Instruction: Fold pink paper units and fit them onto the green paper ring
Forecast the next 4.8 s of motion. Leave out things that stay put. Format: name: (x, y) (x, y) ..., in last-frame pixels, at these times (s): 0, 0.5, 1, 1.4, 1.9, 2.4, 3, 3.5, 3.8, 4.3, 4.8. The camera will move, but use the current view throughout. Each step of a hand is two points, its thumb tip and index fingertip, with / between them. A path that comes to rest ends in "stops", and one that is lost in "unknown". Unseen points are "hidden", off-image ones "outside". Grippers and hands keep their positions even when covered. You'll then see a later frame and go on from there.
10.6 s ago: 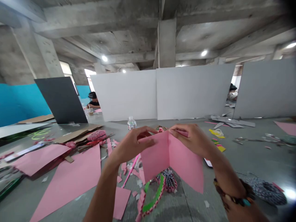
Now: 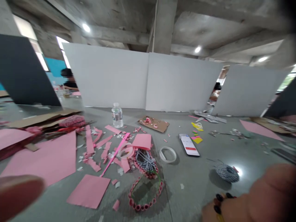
pink paper sheet: (142, 141) (142, 141) (140, 139) (148, 134) (150, 136) (156, 134) (149, 132) (138, 124) (144, 125) (148, 133) (150, 138)

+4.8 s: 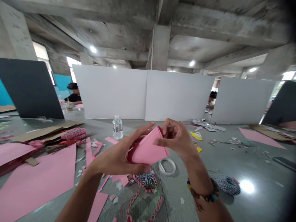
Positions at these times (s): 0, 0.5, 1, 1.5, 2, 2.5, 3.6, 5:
pink paper sheet: (148, 149) (143, 158) (149, 145) (153, 170) (152, 170) (150, 148) (151, 147) (149, 172)
left hand: (148, 167)/(153, 125) (137, 138)/(137, 116) (140, 133)/(137, 120) (143, 140)/(147, 141) (143, 137)/(146, 139) (142, 135)/(141, 140) (139, 139)/(133, 116) (145, 140)/(146, 142)
right hand: (152, 146)/(166, 136) (159, 143)/(160, 129) (154, 128)/(150, 128) (151, 136)/(155, 145) (152, 133)/(151, 141) (156, 132)/(159, 128) (156, 139)/(155, 138) (148, 138)/(147, 144)

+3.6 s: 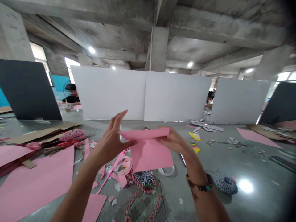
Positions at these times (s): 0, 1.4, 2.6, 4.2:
pink paper sheet: (149, 148) (147, 173) (138, 127) (165, 131)
left hand: (138, 140)/(131, 117) (143, 140)/(144, 142) (133, 129)/(130, 129) (112, 118)/(111, 124)
right hand: (154, 140)/(153, 139) (147, 139)/(145, 145) (156, 124)/(158, 115) (165, 121)/(167, 129)

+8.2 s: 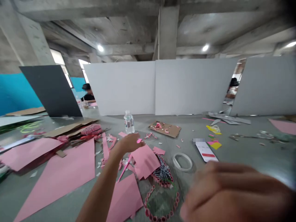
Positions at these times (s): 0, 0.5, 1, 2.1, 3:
pink paper sheet: (146, 160) (146, 159) (146, 146) (153, 131) (152, 133)
left hand: (147, 141)/(143, 137) (143, 149)/(142, 145) (143, 135)/(142, 136) (154, 127)/(153, 123) (147, 116)/(147, 124)

